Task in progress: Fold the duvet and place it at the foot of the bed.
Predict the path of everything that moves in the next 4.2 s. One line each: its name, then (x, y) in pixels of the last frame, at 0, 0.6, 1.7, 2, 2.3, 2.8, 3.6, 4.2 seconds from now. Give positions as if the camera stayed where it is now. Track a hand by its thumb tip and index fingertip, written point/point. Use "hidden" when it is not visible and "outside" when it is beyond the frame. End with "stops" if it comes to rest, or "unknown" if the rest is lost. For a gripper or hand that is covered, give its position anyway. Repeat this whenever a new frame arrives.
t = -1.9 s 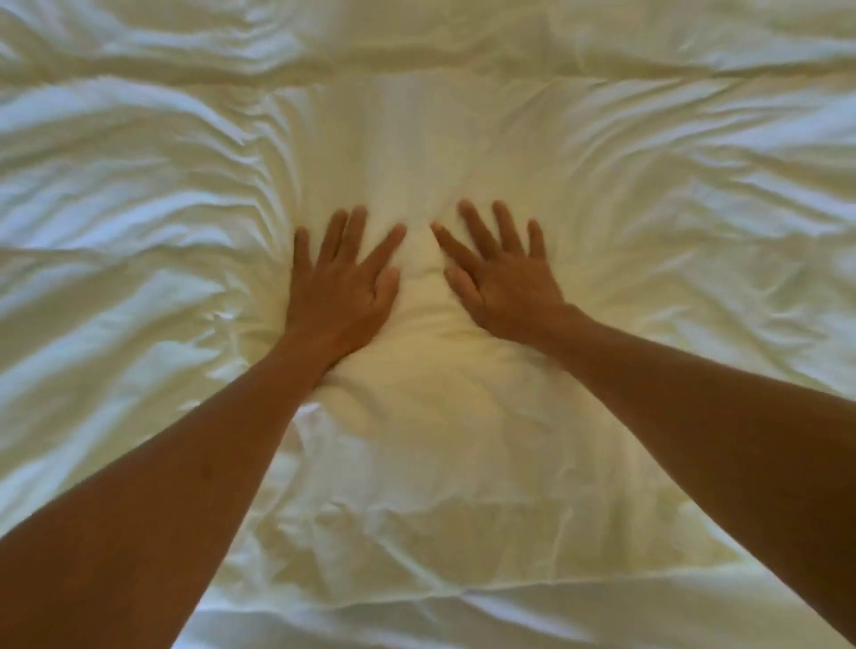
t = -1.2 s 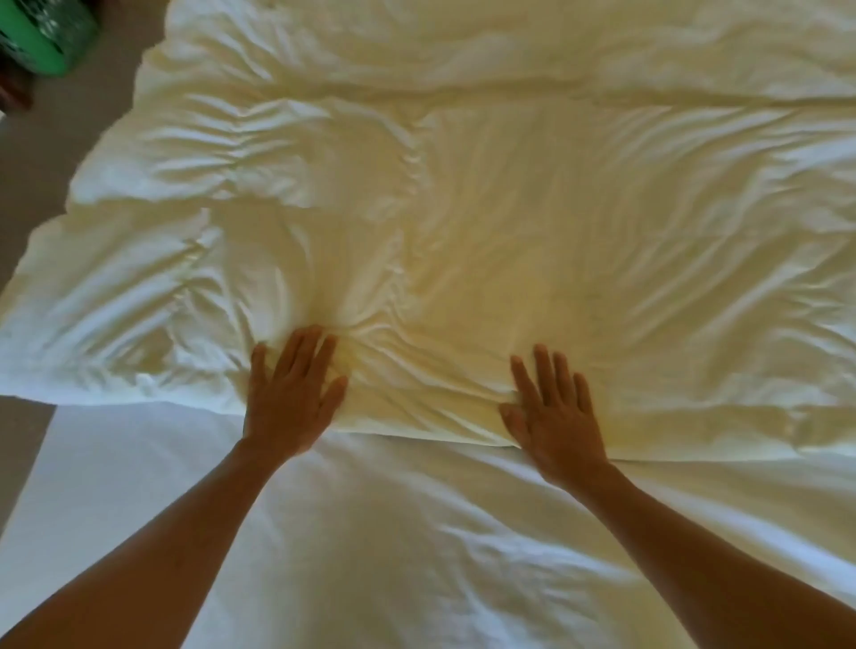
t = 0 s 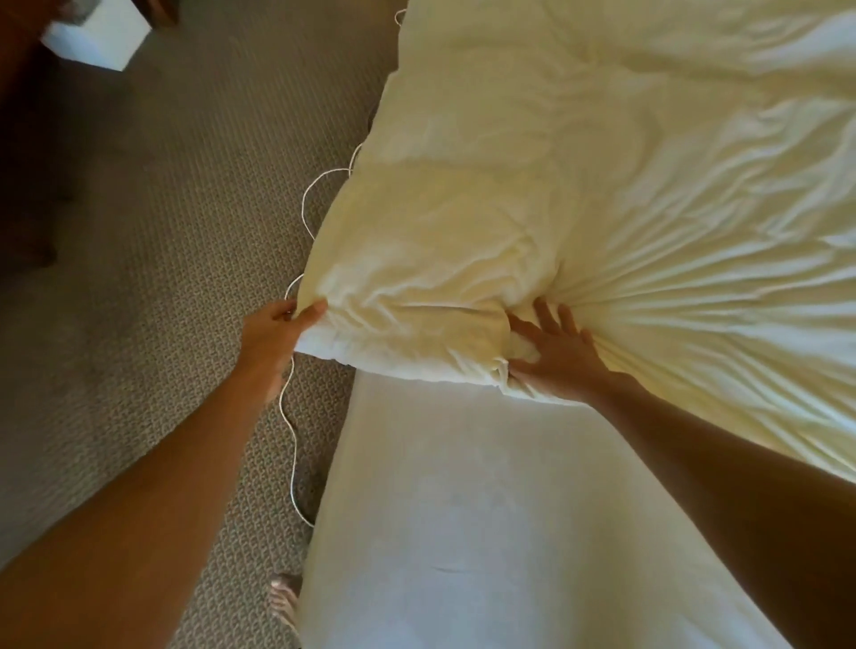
white quilted duvet: (615, 194) (515, 182) (577, 140) (568, 65) (561, 41) (561, 34) outside outside
left hand: (326, 306)/(318, 306) (283, 345)/(290, 350) (407, 80)/(410, 121) (411, 38)/(430, 75) outside outside outside (295, 186)/(356, 173)
right hand: (502, 362)/(505, 312) (386, 330)/(417, 302) (501, 93)/(536, 83) (482, 25)/(510, 11) (506, 19)/outside (504, 19)/(528, 7) outside (389, 246)/(413, 261)

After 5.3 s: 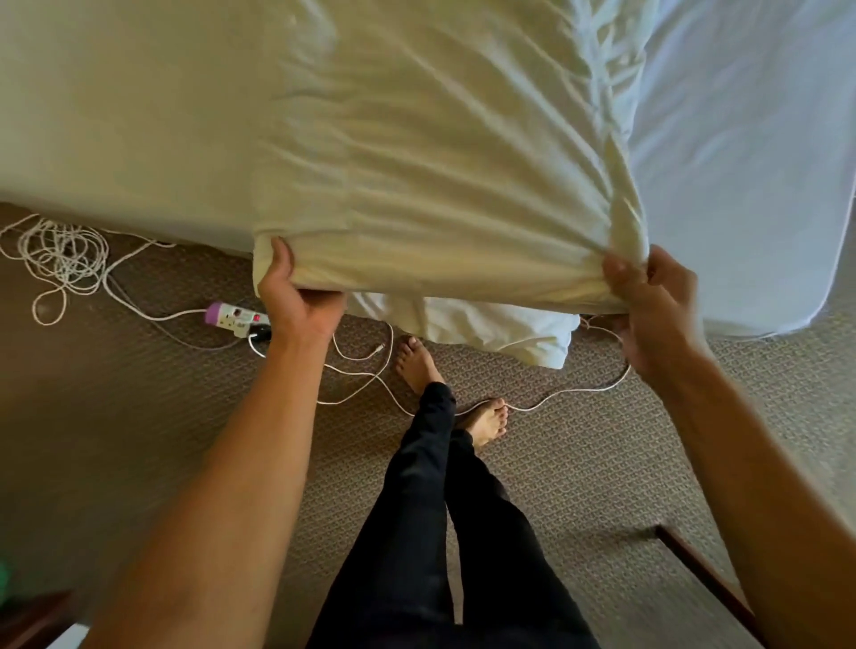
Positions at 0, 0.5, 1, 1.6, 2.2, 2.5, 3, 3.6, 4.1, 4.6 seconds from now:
white quilted duvet: (448, 141) (455, 179) (456, 169) (449, 183) (453, 148) outside stops
left hand: (287, 235)/(311, 223) (296, 259)/(327, 249) (296, 274)/(326, 282) (290, 256)/(322, 249) (322, 288)/(371, 282) (424, 357)/(440, 355) (684, 363)/(693, 348) (800, 106)/(792, 111) outside outside
right hand: (602, 260)/(604, 260) (542, 333)/(545, 331) (570, 335)/(562, 351) (551, 299)/(541, 317) (555, 299)/(573, 315) (630, 383)/(622, 389) outside outside outside outside

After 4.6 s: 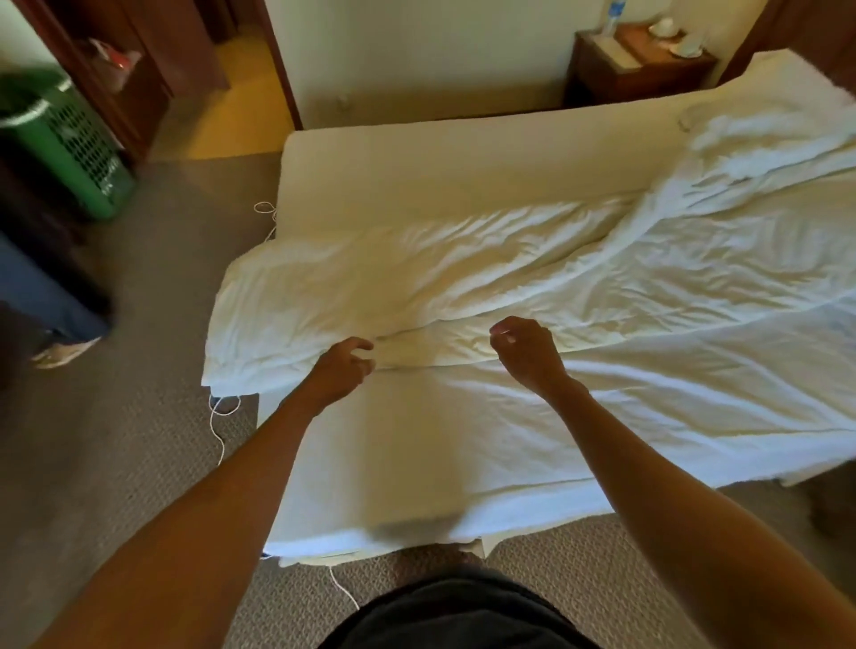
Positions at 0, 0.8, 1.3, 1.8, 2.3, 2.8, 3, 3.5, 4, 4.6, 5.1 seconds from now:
white quilted duvet: (562, 268) (562, 268) (562, 268) (505, 287) (508, 296) (492, 291) (471, 293) (454, 304) (426, 301) (380, 304) (372, 309)
left hand: (373, 361)/(375, 350) (531, 344)/(522, 332) (531, 317)/(527, 306) (519, 291)/(512, 290) (532, 350)/(527, 343) (473, 324)/(469, 332) (455, 327)/(450, 328) (442, 346)/(443, 347) (389, 340)/(387, 330) (277, 321)/(281, 316) (251, 381)/(257, 384)
right hand: (498, 339)/(489, 337) (624, 309)/(612, 312) (574, 294)/(563, 292) (583, 275)/(572, 259) (626, 336)/(613, 325) (542, 336)/(544, 342) (521, 314)/(511, 319) (521, 343)/(512, 347) (461, 323)/(458, 316) (347, 325)/(349, 318) (342, 372)/(334, 381)

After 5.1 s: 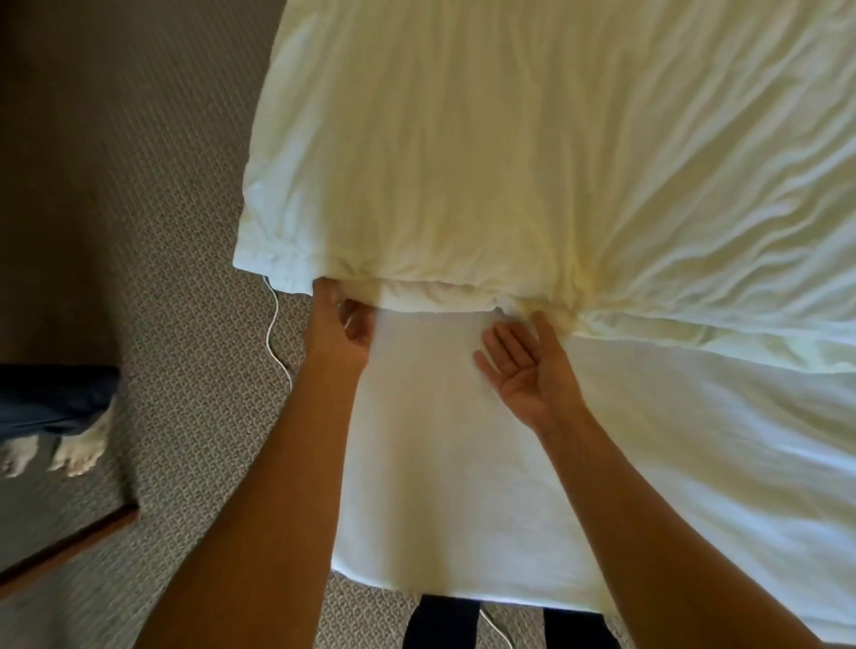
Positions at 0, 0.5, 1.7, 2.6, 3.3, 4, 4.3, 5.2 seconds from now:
white quilted duvet: (562, 161) (528, 169) (598, 166) outside outside outside outside outside
left hand: (341, 280)/(352, 289) (304, 313)/(302, 312) (391, 287)/(393, 278) (732, 284)/(748, 281) outside/(814, 337) outside outside outside
right hand: (525, 314)/(500, 323) (521, 309)/(514, 322) (567, 329)/(567, 314) outside outside outside outside outside

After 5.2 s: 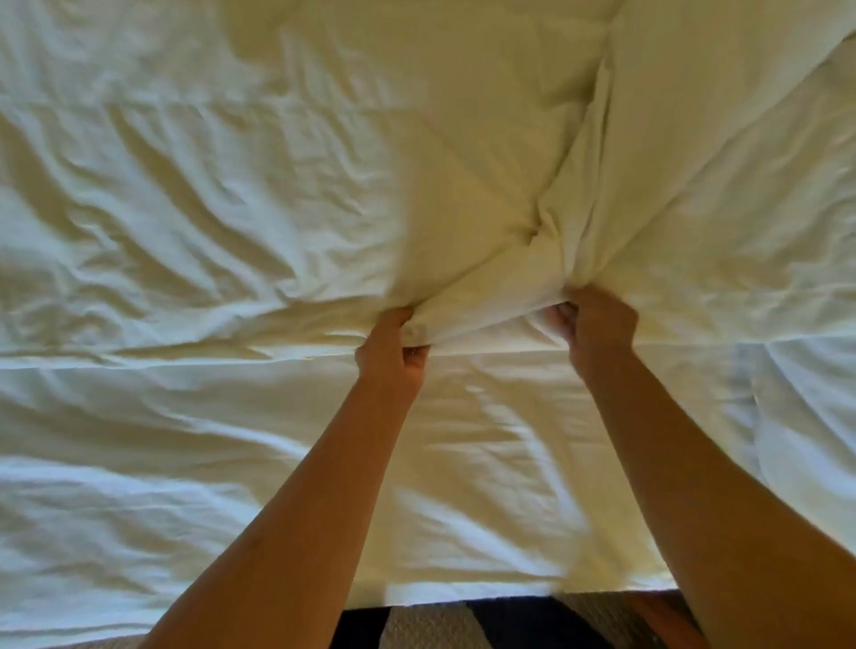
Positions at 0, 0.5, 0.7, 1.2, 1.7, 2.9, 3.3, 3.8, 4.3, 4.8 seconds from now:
white quilted duvet: (401, 181) (499, 179) (510, 178) (619, 171) (727, 192) outside outside outside (470, 145) (470, 145)
left hand: (416, 307)/(408, 305) (550, 209)/(507, 208) (602, 195)/(548, 178) (587, 286)/(593, 267) (711, 269)/(705, 240) outside outside outside outside outside
right hand: (557, 301)/(567, 289) (628, 158)/(575, 125) (615, 153)/(569, 156) outside outside outside outside outside outside outside

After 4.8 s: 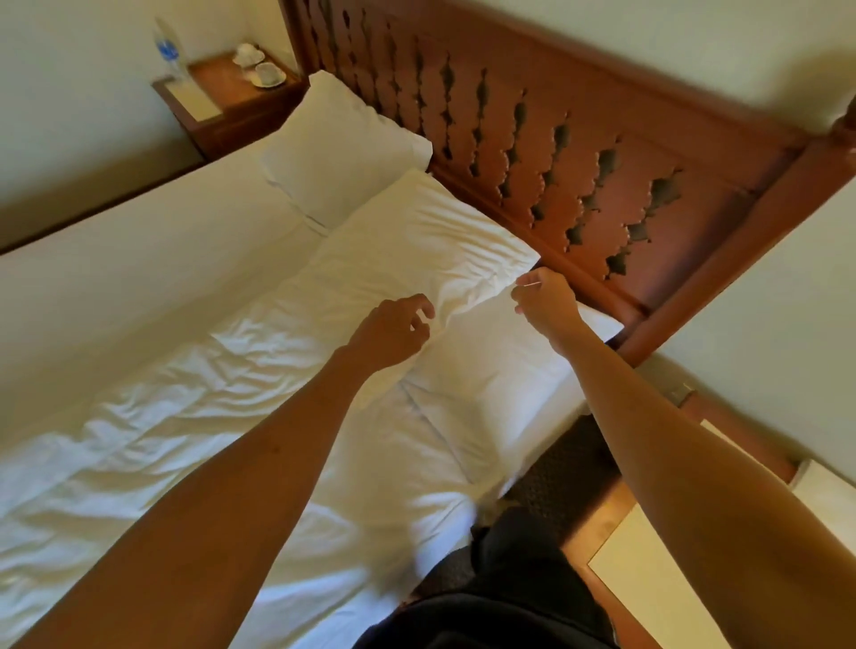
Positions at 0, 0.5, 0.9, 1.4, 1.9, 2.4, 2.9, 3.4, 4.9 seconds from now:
white quilted duvet: (247, 375) (247, 375) (247, 375) (247, 375) (408, 265) (411, 274) (410, 267) (406, 269) (403, 279)
left hand: (423, 325)/(429, 318) (455, 253)/(459, 248) (494, 198)/(496, 196) (458, 199)/(477, 190) (440, 220)/(426, 218) (429, 208)/(428, 206) (449, 196)/(457, 190) (441, 211)/(449, 195) (430, 220)/(428, 204)
right hand: (519, 291)/(517, 282) (542, 235)/(535, 231) (551, 207)/(545, 207) (520, 220)/(519, 219) (449, 237)/(467, 246) (472, 245)/(490, 246) (471, 231)/(480, 225) (491, 239)/(515, 231) (444, 246)/(469, 242)

